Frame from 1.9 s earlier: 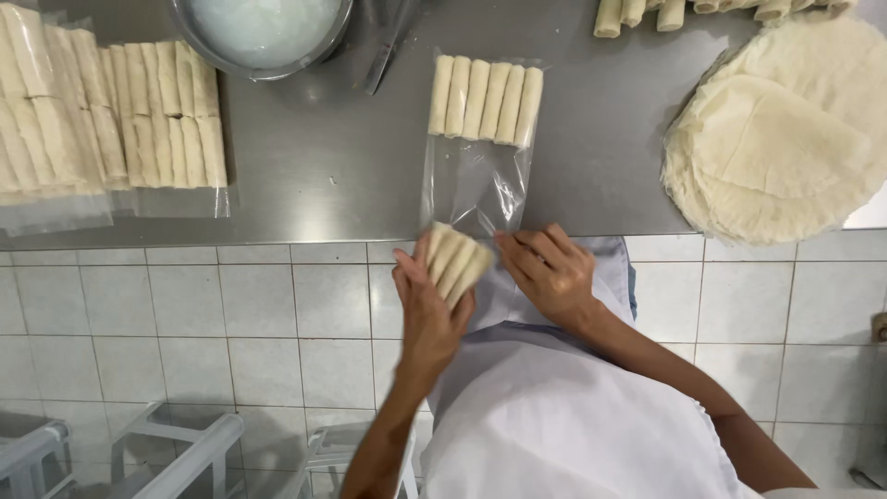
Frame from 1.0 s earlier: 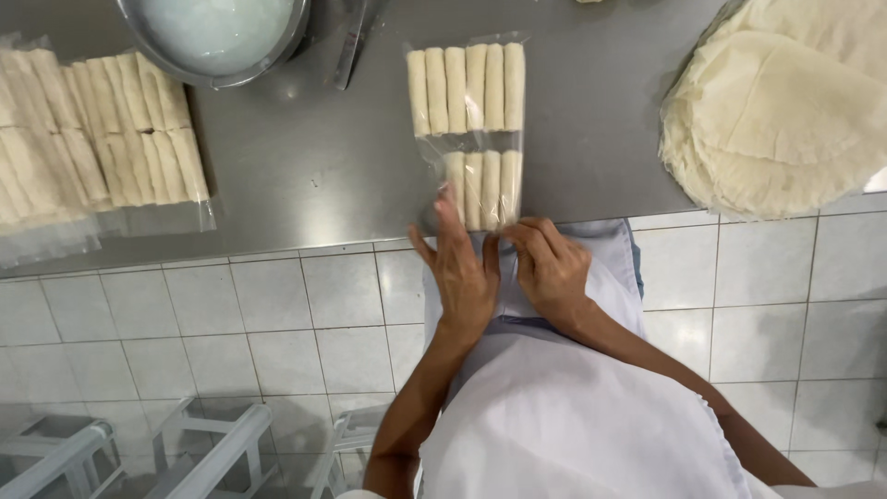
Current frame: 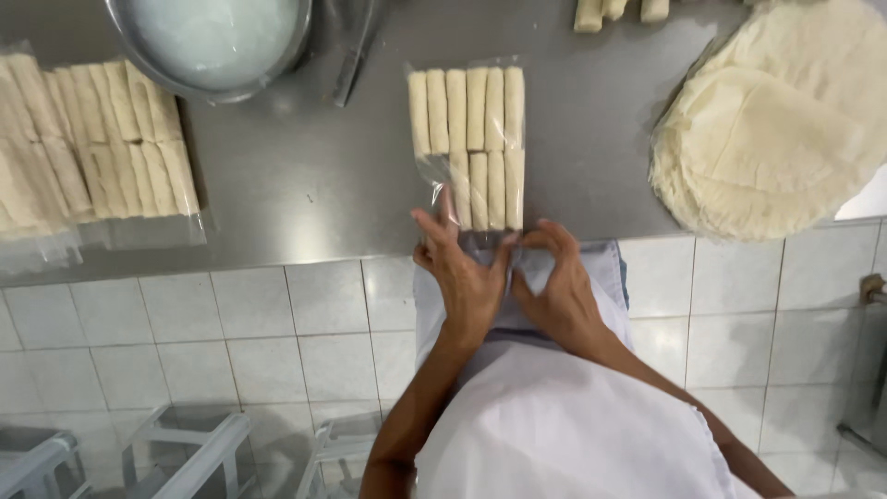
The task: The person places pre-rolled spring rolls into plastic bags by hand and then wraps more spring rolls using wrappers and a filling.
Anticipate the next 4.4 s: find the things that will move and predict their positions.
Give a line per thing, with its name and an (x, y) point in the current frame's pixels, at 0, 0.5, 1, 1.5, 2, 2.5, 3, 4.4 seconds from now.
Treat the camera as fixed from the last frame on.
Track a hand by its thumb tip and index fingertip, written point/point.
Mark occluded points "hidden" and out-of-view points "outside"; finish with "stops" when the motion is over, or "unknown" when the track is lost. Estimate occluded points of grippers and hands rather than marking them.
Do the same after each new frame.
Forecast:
pair of spring rolls: hidden hidden hidden (664, 124) (601, 171) (610, 189) (595, 193) (569, 211)
left hand: (522, 239)/(413, 220) (452, 298)/(401, 241) (499, 139)/(517, 132) (595, 12)/outside (592, 178)/(613, 164) (603, 210)/(636, 176) (610, 224)/(618, 161) (586, 279)/(593, 205)
right hand: (520, 279)/(548, 231) (460, 229)/(472, 185) outside (675, 158)/(698, 119) (610, 199)/(621, 189) (614, 218)/(644, 181) (594, 229)/(644, 173) (582, 234)/(625, 160)

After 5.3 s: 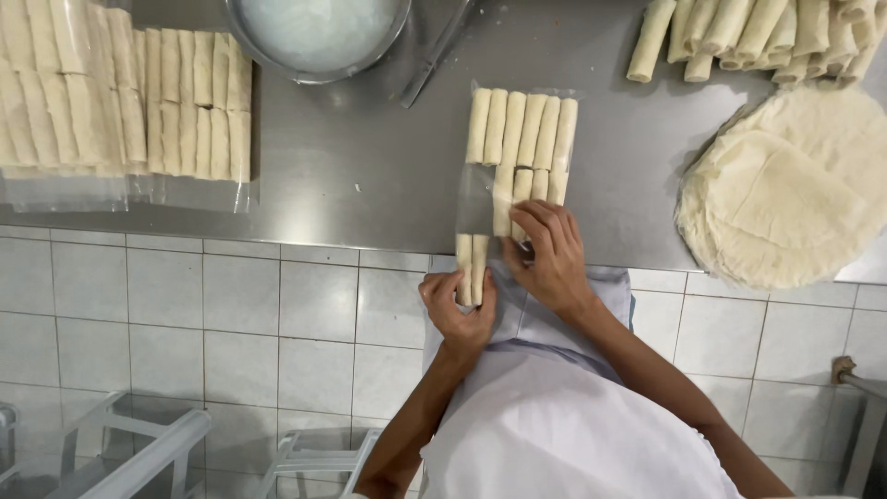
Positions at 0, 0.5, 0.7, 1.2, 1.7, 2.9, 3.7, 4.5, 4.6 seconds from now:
clear plastic bag of spring rolls: (518, 166) (520, 167) (518, 165) (504, 184) (527, 173) (191, 103) stops
bunch of four spring rolls: (529, 197) (530, 198) (528, 198) (494, 221) (495, 193) hidden hidden hidden hidden
pair of spring rolls: (471, 269) (478, 221) (478, 199) (466, 179) (496, 138) hidden hidden hidden hidden
bunch of four spring rolls: hidden hidden hidden hidden hidden hidden (606, 96) (614, 184) (619, 184)
left hand: (485, 279)/(463, 277) (496, 261)/(499, 262) (491, 261)/(501, 260) (419, 267)/(429, 225) (393, 189)/(368, 163) (192, 132)/(169, 154) (579, 137)/(606, 81) (618, 188)/(622, 181) (638, 199)/(628, 184)
right hand: (511, 240)/(510, 216) (503, 264)/(519, 204) (501, 239)/(518, 190) (557, 171)/(583, 112) (594, 165)/(642, 118) (500, 259)/(502, 245) (715, 24)/outside (617, 211)/(625, 201) (620, 206)/(630, 202)

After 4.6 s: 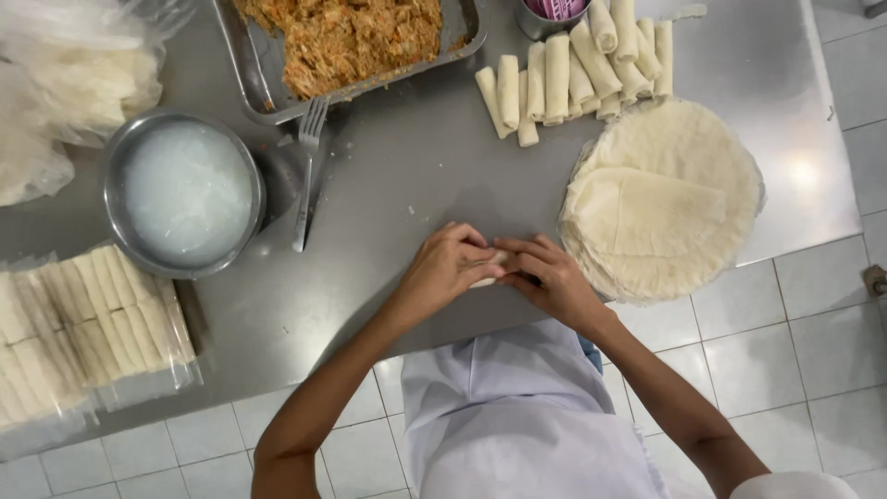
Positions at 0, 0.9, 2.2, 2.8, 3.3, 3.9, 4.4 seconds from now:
bunch of four spring rolls: (488, 268) (484, 265) (487, 246) (434, 245) (416, 261) stops
clear plastic bag: hidden hidden hidden hidden hidden (455, 235) (483, 233)
left hand: (505, 278)/(499, 263) (431, 179)/(432, 159) (488, 227)/(493, 229) (449, 272)/(423, 226) (405, 216)/(346, 189) (395, 252)/(379, 245) (513, 297)/(430, 186)
right hand: (497, 285)/(504, 279) (505, 282)/(498, 260) (504, 279)/(502, 255) (496, 87)/(491, 109) outside (576, 192)/(685, 140) (572, 191)/(557, 159)

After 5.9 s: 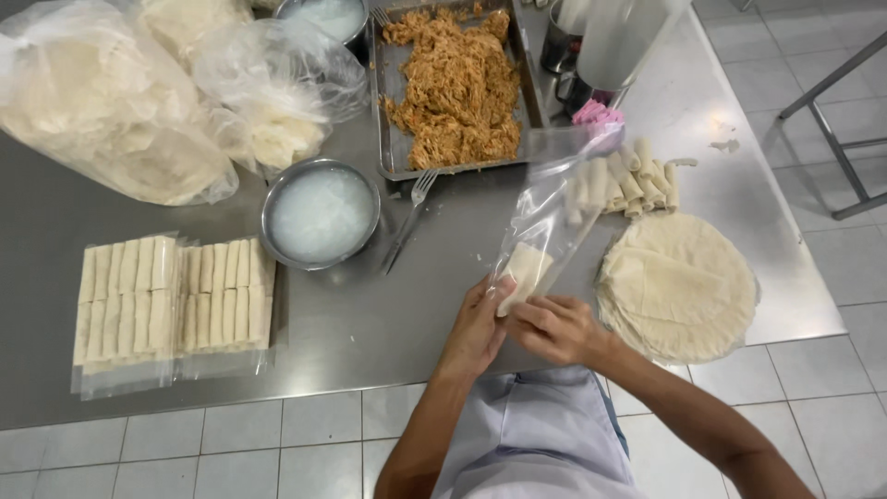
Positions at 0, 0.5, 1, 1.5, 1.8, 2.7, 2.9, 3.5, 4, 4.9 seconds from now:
bunch of four spring rolls: (523, 277) (529, 228) (537, 187) (461, 256) (467, 281) (478, 286) stops
clear plastic bag: (552, 215) (572, 193) (518, 212) (448, 288) (465, 306) (474, 305) stops
pair of spring rolls: hidden hidden hidden hidden hidden (649, 162) (724, 150) (548, 312) (555, 316) (308, 237)
left hand: (509, 293)/(521, 278) (526, 255)/(516, 206) (546, 223)/(520, 170) (486, 274)/(434, 240) (485, 324)/(440, 274) (557, 299)/(545, 315) (623, 162)/(644, 157) (543, 307)/(551, 294) (552, 323)/(560, 318) (318, 247)/(300, 236)
right hand: (518, 319)/(520, 335) (525, 297)/(530, 318) (522, 352)/(526, 356) (513, 416)/(521, 343) (494, 379)/(509, 287) (644, 154)/(650, 170) (744, 140)/(720, 143) (566, 343)/(565, 329) (563, 334)/(569, 328) (515, 267)/(515, 264)

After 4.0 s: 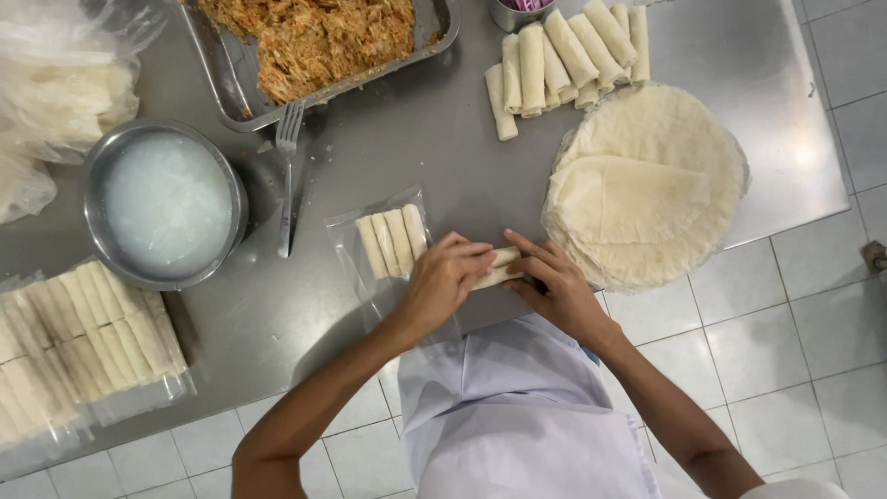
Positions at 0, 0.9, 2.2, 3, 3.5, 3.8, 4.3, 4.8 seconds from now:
clear plastic bag: (392, 274) (392, 274) (401, 280) (409, 282) (403, 284) (408, 279) (402, 279) (401, 284)
pair of spring rolls: (495, 268) (134, 259) (354, 333) (376, 337) (361, 338) (375, 333) (362, 315) (342, 284)
left hand: (491, 276)/(501, 268) (161, 265)/(131, 254) (384, 314)/(308, 346) (405, 376)/(402, 380) (398, 343)/(377, 328) (404, 381)/(398, 369) (394, 380)/(395, 373) (390, 377)/(392, 371)
right hand: (507, 287)/(511, 281) (438, 211)/(437, 207) (426, 376)/(435, 368) (408, 363)/(402, 319) (403, 360)/(405, 302) (422, 368)/(400, 326) (402, 356)/(393, 351) (387, 339)/(371, 315)

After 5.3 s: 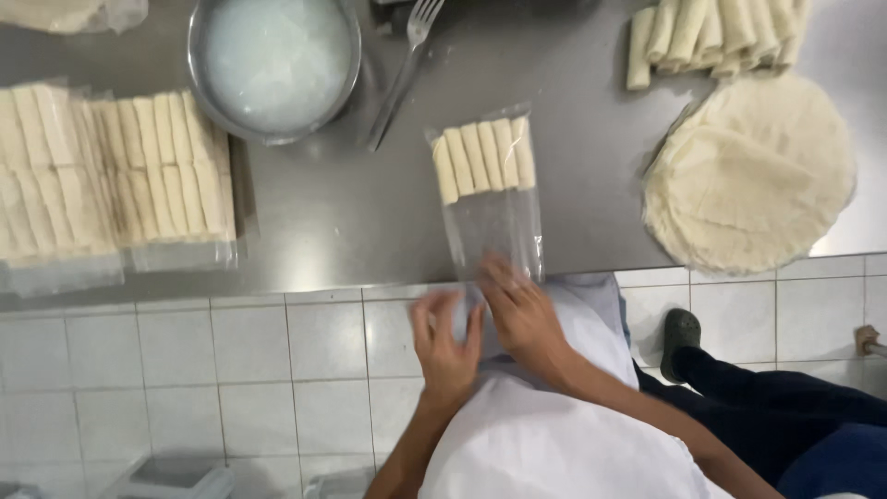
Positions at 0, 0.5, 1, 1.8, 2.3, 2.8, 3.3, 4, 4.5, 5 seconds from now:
bunch of four spring rolls: (499, 154) (496, 124) (500, 172) (503, 130) (500, 134) (500, 134) (488, 141) (487, 131) stops
clear plastic bag: (489, 198) (501, 174) (491, 212) (496, 177) (491, 178) (493, 175) (471, 179) (480, 174) (496, 171) (496, 171)
pair of spring rolls: (452, 165) (461, 105) (450, 171) (453, 140) (453, 142) (453, 142) (436, 135) stops
single spring roll: hidden hidden hidden hidden hidden hidden hidden hidden outside (592, 211)
left hand: (475, 312)/(464, 300) (483, 204)/(474, 162) (498, 269)/(497, 239) (521, 261)/(505, 216) (516, 208)/(518, 174) (539, 198)/(532, 178) (452, 218)/(441, 182) (509, 213)/(511, 198) (614, 173)/(614, 195) (659, 81)/(672, 81)
right hand: (491, 302)/(477, 283) (493, 305)/(481, 278) (523, 285)/(522, 285) (551, 246)/(555, 240) (536, 252)/(535, 247) (542, 254)/(542, 256) (511, 303)/(496, 263) (530, 254)/(526, 254) (756, 35)/(763, 40) (610, 226)/(600, 216)

